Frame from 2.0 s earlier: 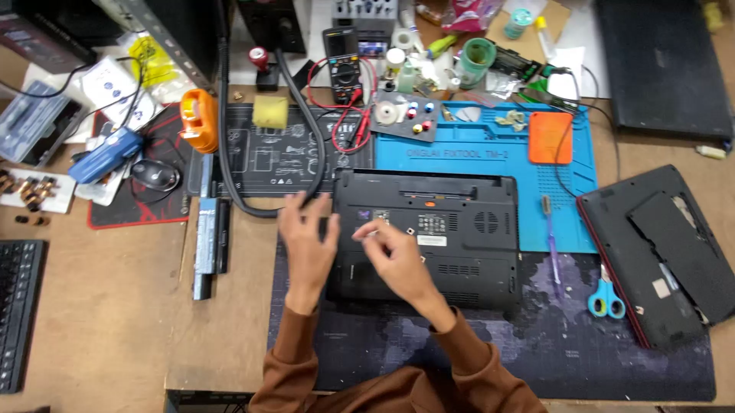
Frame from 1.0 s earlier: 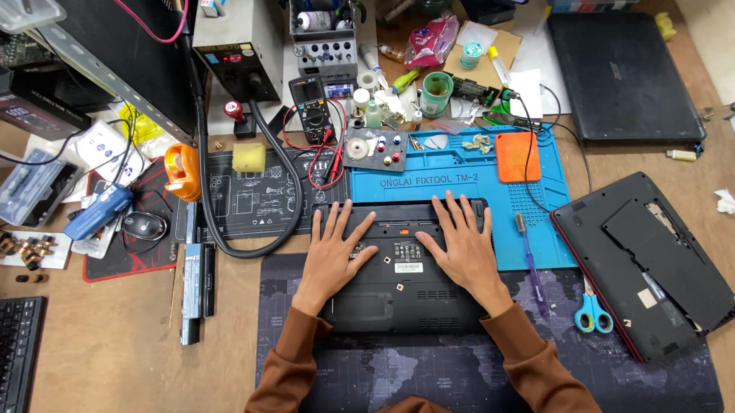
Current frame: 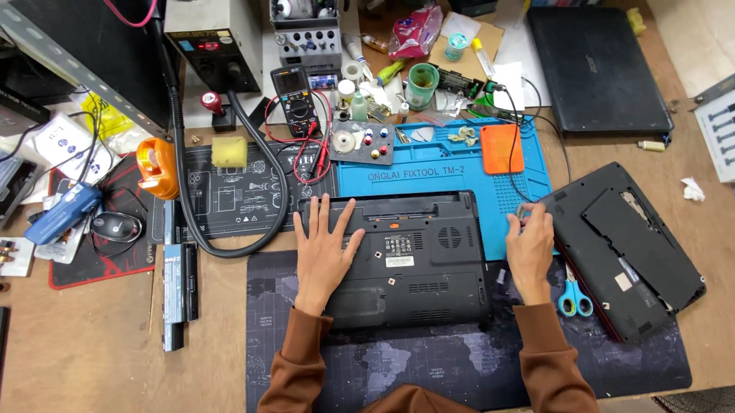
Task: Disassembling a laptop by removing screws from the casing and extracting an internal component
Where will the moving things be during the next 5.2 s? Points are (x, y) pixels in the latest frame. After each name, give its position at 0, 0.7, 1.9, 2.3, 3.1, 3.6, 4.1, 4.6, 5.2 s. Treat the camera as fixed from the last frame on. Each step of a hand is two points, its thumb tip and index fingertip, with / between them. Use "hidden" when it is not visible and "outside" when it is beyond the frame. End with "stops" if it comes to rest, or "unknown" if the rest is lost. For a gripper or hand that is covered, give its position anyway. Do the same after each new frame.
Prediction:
purple toothbrush: (517, 232) (365, 69) (308, 7) (306, 6) hidden hidden hidden hidden hidden
black precision screwdriver with blue cap: hidden hidden (293, 21) (293, 21) (298, 30) (297, 8) (303, 17) (421, 227) (484, 221)
left hand: (364, 231)/(354, 201) (344, 179)/(334, 190) (340, 181)/(333, 187) (340, 181)/(332, 188) (341, 182)/(334, 187) (340, 181)/(331, 187) (333, 177)/(325, 166) (376, 252)/(379, 253) (416, 258)/(416, 245)
right hand: (512, 217)/(525, 209) (386, 71)/(399, 51) (315, 9)/outside (306, 26)/(306, 23) (310, 39)/(305, 26) (307, 19)/(302, 11) (325, 19)/(325, 3) (440, 217)/(449, 202) (487, 218)/(528, 205)

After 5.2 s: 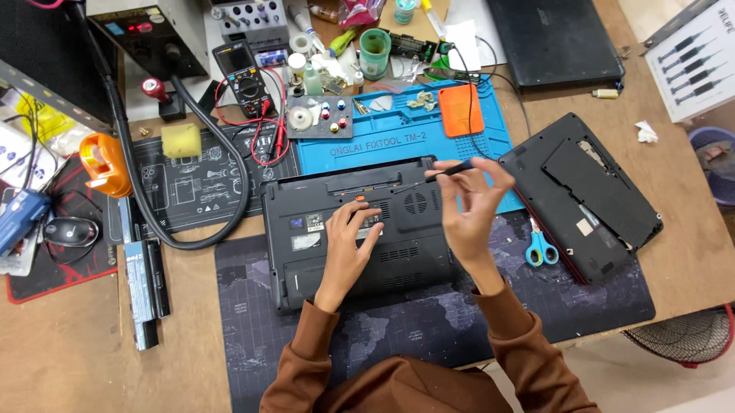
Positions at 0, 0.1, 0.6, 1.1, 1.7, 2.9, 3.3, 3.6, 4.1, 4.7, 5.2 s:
black precision screwdriver with blue cap: (434, 176) (429, 175) (409, 172) (403, 169) (350, 177) (365, 232) (259, 162) (224, 152) (212, 153) (218, 150) (219, 154)
left hand: (382, 226)/(381, 214) (382, 226)/(382, 217) (379, 214)/(383, 203) (352, 184)/(366, 170) (329, 185)/(346, 172) (355, 242)/(370, 232) (271, 178)/(278, 171) (245, 169)/(250, 163) (236, 168)/(246, 163) (244, 171)/(252, 164) (245, 169)/(255, 165)
right hand: (443, 176)/(478, 157) (435, 174)/(464, 157) (404, 173)/(423, 157) (407, 167)/(431, 147) (353, 182)/(361, 166) (368, 230)/(378, 211) (267, 162)/(273, 143) (228, 154)/(225, 135) (225, 154)/(217, 133) (211, 159)/(211, 136) (212, 154)/(206, 134)

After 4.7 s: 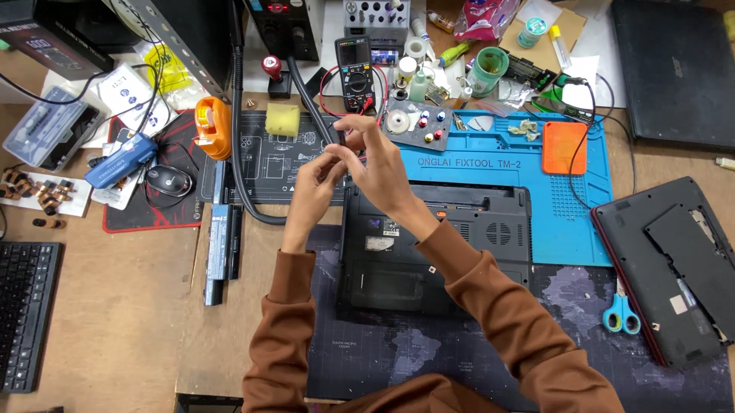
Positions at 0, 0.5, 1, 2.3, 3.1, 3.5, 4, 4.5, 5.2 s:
black precision screwdriver with blue cap: (342, 141) (341, 144) (340, 138) (339, 139) (349, 133) (343, 133) (351, 136) (376, 138) (368, 137)
gray holder plate with colored knobs: (416, 125) (416, 125) (416, 125) (416, 125) (413, 123) (410, 122) (421, 139) (524, 140) (554, 151)
left hand: (346, 163)/(355, 158) (345, 161)/(356, 158) (350, 156)/(355, 154) (352, 157)/(359, 149) (356, 140)/(366, 139) (348, 139)/(362, 137) (354, 142)/(368, 141) (376, 147)/(391, 142) (371, 142)/(386, 140)
right hand: (328, 147)/(338, 125) (330, 142)/(334, 123) (327, 138)/(328, 125) (338, 140)/(339, 126) (418, 149)/(426, 105) (414, 151)/(416, 105) (427, 168)/(436, 129) (509, 159)/(545, 141) (527, 165)/(568, 158)

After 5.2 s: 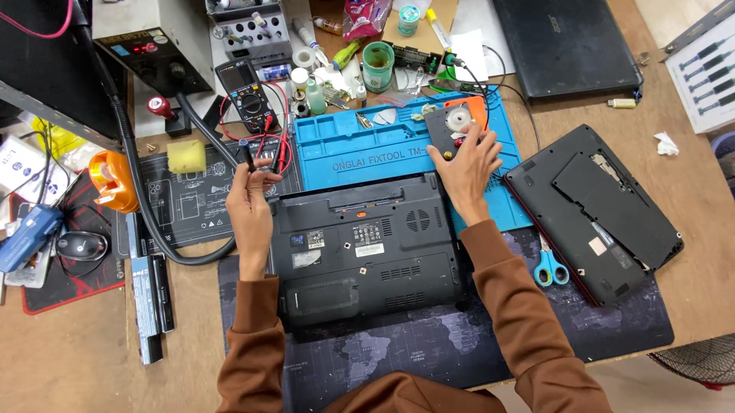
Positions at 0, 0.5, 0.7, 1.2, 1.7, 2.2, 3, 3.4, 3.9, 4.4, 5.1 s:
black precision screwdriver with blue cap: (250, 164) (237, 172) (250, 178) (224, 175) (237, 173) (311, 163) (336, 208) (327, 195) (308, 120) (299, 119) (348, 170)
left hand: (254, 169)/(271, 162) (248, 170)/(254, 171) (266, 180)/(252, 184) (250, 190)/(240, 170) (251, 200)/(244, 185) (284, 210)/(285, 205) (323, 216)/(338, 213) (318, 204)/(335, 198) (305, 194)/(283, 176) (300, 192)/(285, 178) (274, 202)/(283, 177)
right hand: (432, 151)/(464, 137) (362, 162)/(376, 133) (256, 198)/(256, 160) (208, 185)/(194, 156) (237, 175)/(217, 163) (326, 154)/(324, 140) (330, 218)/(330, 211) (327, 205)/(327, 195) (316, 135)/(317, 135) (299, 126)/(301, 129) (354, 173)/(371, 143)

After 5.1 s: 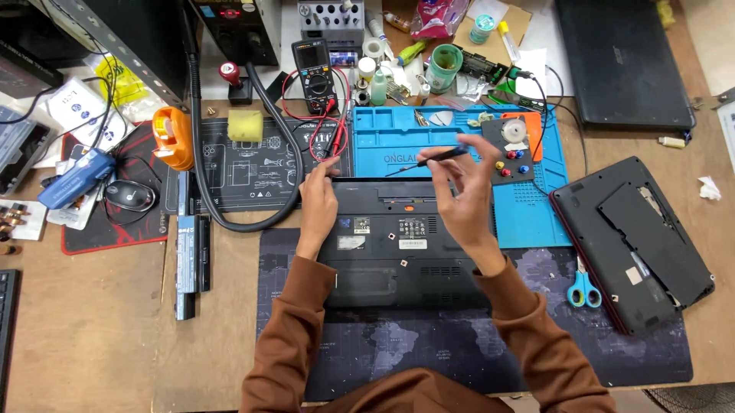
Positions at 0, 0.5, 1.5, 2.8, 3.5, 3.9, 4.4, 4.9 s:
black precision screwdriver with blue cap: (430, 159) (403, 159) (385, 159) (407, 145) (435, 149) (427, 154) (431, 154) (432, 150)
left hand: (327, 182)/(341, 160) (325, 183)/(337, 158) (324, 183)/(339, 161) (326, 182)/(341, 163) (326, 181)/(342, 163) (362, 171)/(374, 154) (438, 147)/(442, 148) (437, 156)/(425, 158)
right hand: (432, 163)/(461, 136) (405, 161)/(426, 139) (382, 157)/(391, 135) (406, 141)/(431, 122) (438, 145)/(457, 126) (419, 152)/(438, 134) (437, 143)/(446, 134) (422, 148)/(440, 141)

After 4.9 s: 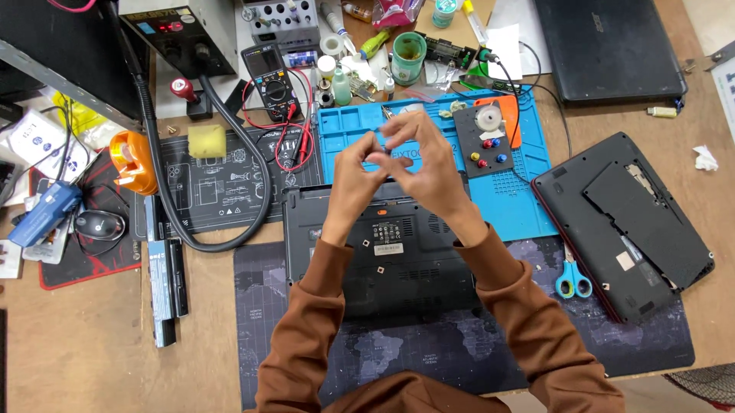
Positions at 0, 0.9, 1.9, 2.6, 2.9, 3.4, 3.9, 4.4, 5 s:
black precision screwdriver with blue cap: (387, 155) (386, 156) (345, 164) (363, 156) (372, 155) (385, 152) (317, 166) (298, 173) (279, 178)
left hand: (396, 159)/(384, 162) (390, 159)/(379, 162) (357, 167)/(358, 158) (368, 161)/(376, 148) (374, 163)/(389, 153) (403, 172)/(392, 149) (329, 161)/(322, 156) (298, 168)/(296, 167) (285, 170)/(282, 172)
right hand: (373, 155)/(390, 146) (375, 158)/(389, 144) (403, 162)/(397, 159) (406, 158)/(399, 155) (400, 151)/(394, 145) (382, 148)/(376, 123) (410, 150)/(405, 136) (362, 166)/(358, 164) (352, 126)/(350, 123)

